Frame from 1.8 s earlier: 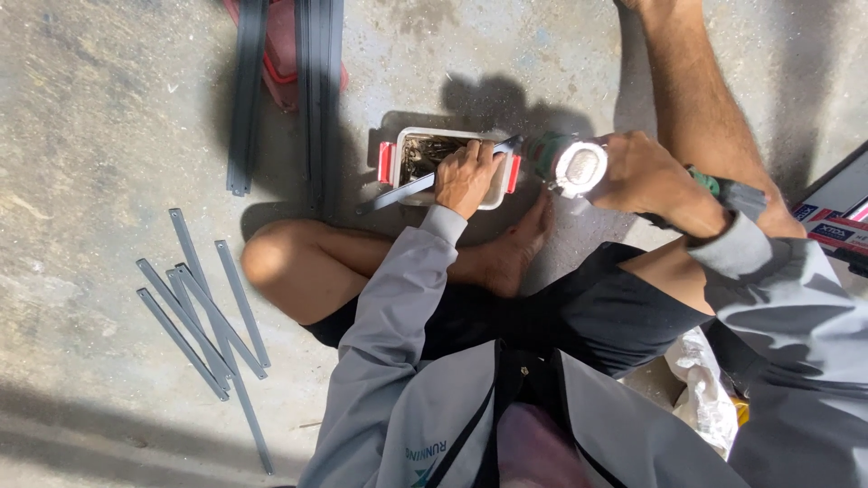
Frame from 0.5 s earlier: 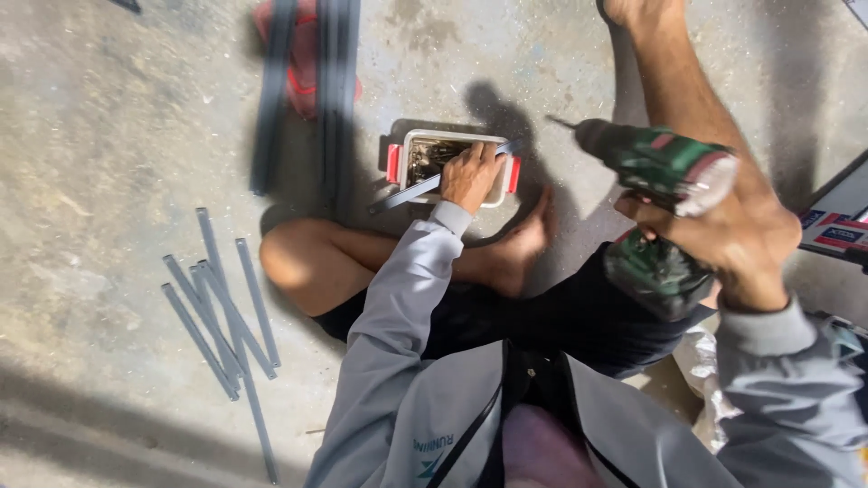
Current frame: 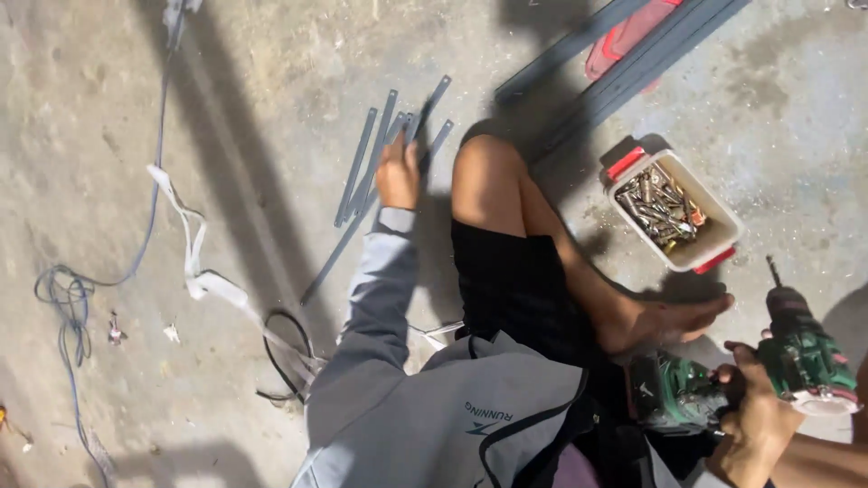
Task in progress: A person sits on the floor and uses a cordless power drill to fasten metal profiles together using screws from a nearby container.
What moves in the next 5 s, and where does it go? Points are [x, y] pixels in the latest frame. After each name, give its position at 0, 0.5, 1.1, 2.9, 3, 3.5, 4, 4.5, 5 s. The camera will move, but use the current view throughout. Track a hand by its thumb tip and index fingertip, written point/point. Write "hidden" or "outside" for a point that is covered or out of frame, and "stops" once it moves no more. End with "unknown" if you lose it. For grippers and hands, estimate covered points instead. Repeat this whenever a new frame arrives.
green cordless drill: [766, 366] [743, 358] [759, 386] hidden [680, 333] [693, 293] [707, 288] [765, 321] [826, 308]
short gray metal strip: [418, 125] hidden hidden hidden hidden hidden hidden hidden [389, 166]
longer gray metal strip: [559, 57] [559, 57] [592, 54] [685, 168] [663, 157] [717, 196] [727, 195] [661, 155] [633, 162]
left hand: [411, 147]/[401, 131] [479, 92]/[478, 81] [556, 83]/[556, 55] [680, 194]/[689, 171] [664, 189]/[666, 172] [691, 187]/[693, 170] [703, 182]/[701, 167] [679, 187]/[691, 165] [691, 202]/[692, 176]
right hand: [743, 355]/[769, 338] [717, 350]/[730, 338] outside unknown

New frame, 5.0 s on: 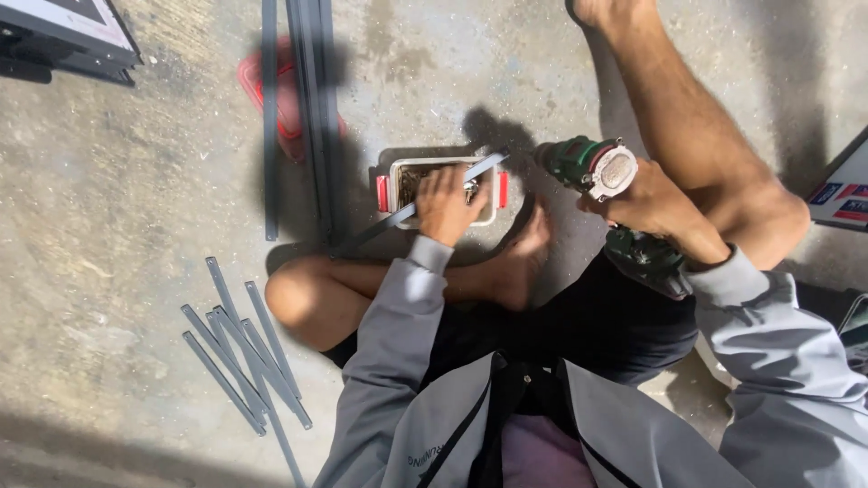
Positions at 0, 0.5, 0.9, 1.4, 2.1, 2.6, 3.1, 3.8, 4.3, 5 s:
green cordless drill: [606, 187] [582, 188] [572, 176] [558, 171] [552, 165] [549, 166] [574, 176] [618, 245] [618, 245] [577, 194]
longer gray metal strip: [418, 205] [414, 209] [414, 210] [417, 210] [411, 210] [409, 209] [410, 208] [390, 182] [406, 185] [409, 198]
left hand: [482, 183]/[464, 169] [490, 174]/[474, 165] [492, 175]/[477, 165] [493, 174]/[477, 164] [492, 178]/[478, 164] [489, 175]/[476, 164] [488, 174]/[475, 161] [293, 198]/[291, 196] [443, 183]/[434, 175] [479, 174]/[464, 165]
right hand: [579, 217]/[598, 202] [562, 213]/[573, 182] [557, 209]/[572, 171] [555, 203]/[573, 171] [549, 196]/[567, 183] [544, 199]/[564, 182] [570, 206]/[582, 189] [594, 238]/[601, 243] [594, 245]/[599, 244] [548, 220]/[563, 211]

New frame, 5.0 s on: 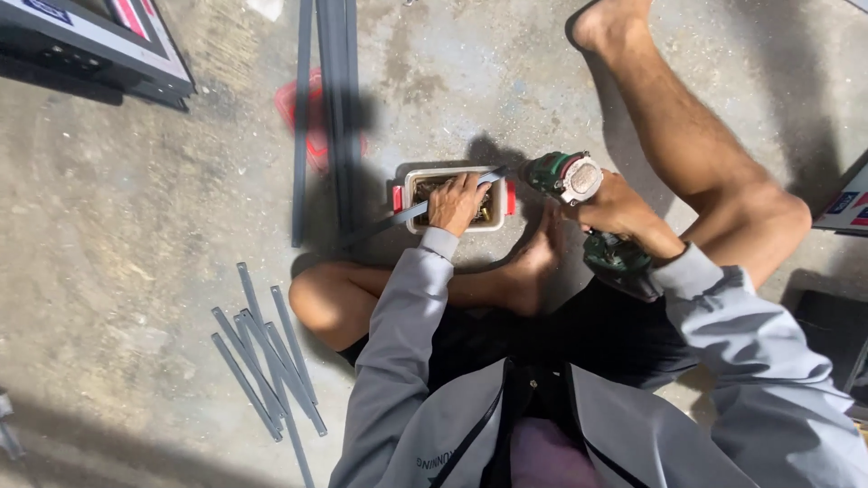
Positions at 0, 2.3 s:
green cordless drill: [579, 197] [545, 144]
longer gray metal strip: [423, 207] [411, 188]
left hand: [489, 184]/[475, 177] [488, 165]/[471, 159]
right hand: [551, 221]/[566, 214] [547, 180]/[560, 181]

